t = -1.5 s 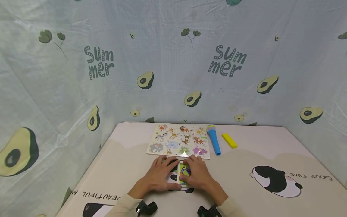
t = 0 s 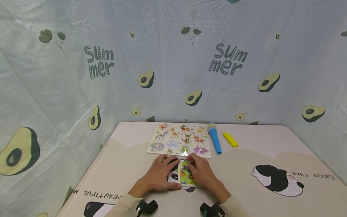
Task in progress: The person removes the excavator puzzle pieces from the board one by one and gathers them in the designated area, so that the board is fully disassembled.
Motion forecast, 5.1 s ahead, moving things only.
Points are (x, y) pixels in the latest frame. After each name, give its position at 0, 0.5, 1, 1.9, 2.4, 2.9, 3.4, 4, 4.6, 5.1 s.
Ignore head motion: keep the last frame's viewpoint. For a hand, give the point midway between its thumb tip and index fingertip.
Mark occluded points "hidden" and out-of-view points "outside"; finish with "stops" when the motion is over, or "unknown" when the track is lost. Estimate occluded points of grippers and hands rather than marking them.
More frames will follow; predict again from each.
green top-left corner puzzle piece: (185, 166) (199, 161) (209, 163) (207, 165) stops
puzzle piece with purple cab window: (191, 166) (191, 166) (191, 166) (191, 166) (191, 166) (191, 166) (190, 166) (190, 162) (214, 158) (215, 164)
right hand: (184, 163) (198, 157) (208, 160) (207, 162) (205, 161) (185, 166) (185, 167) (191, 161) (214, 155) (215, 162)

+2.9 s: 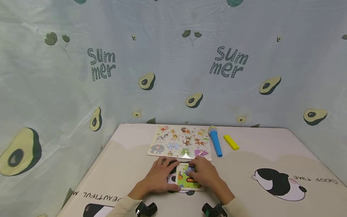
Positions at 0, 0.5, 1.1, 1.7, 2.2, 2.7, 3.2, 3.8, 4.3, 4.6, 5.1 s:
puzzle piece with purple cab window: (190, 169) (190, 168) (191, 164) (214, 160) (215, 167) stops
right hand: (186, 169) (185, 170) (191, 163) (215, 158) (216, 164) (215, 165) (215, 165) (214, 164) (213, 161) (200, 164) (191, 172)

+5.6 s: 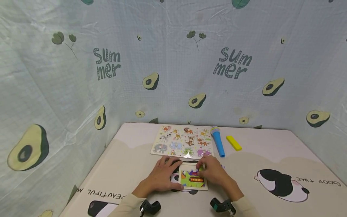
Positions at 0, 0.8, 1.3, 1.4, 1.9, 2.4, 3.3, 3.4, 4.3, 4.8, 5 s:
green and purple top-right corner puzzle piece: (201, 168) (205, 164) (224, 158) (227, 159) (229, 167) (228, 167) hidden hidden (229, 168) stops
right hand: (194, 172) (201, 164) (219, 156) (223, 157) (226, 163) (226, 165) (214, 162) (207, 164) (184, 177) stops

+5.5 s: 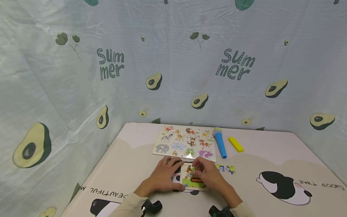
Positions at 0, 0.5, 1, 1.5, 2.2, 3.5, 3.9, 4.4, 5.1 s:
puzzle piece with orange excavator bucket: (190, 171) (207, 168) (212, 174) (211, 173) (212, 174) hidden hidden hidden (211, 174)
purple and orange center puzzle piece: (194, 176) (194, 176) (194, 176) (194, 176) (194, 176) (193, 175) (195, 174) (197, 174) (217, 171)
right hand: (190, 169) (207, 167) (211, 173) (211, 173) (212, 174) (191, 175) (191, 173) (192, 171) (213, 168)

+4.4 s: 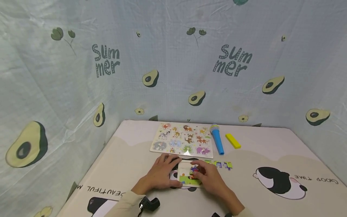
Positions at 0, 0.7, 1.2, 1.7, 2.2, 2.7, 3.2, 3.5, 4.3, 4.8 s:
purple and orange center puzzle piece: (195, 171) (215, 168) (219, 172) (218, 172) (218, 172) hidden hidden hidden hidden (219, 173)
puzzle piece with purple body and track end: (199, 173) (199, 173) (199, 173) (199, 173) (199, 173) (199, 173) (198, 173) (198, 173) (200, 173) (218, 165)
right hand: (190, 168) (210, 165) (216, 167) (217, 170) (217, 170) (204, 168) (194, 172) (194, 173) (195, 174) (215, 164)

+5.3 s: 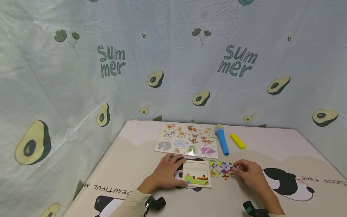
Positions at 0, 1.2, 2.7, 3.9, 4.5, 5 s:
green and blue bottom-left corner puzzle piece: (188, 180) (188, 180) (188, 179) (188, 179) (201, 177) (215, 178)
right hand: (230, 167) (234, 173) (185, 179) (185, 178) (199, 172) (212, 175)

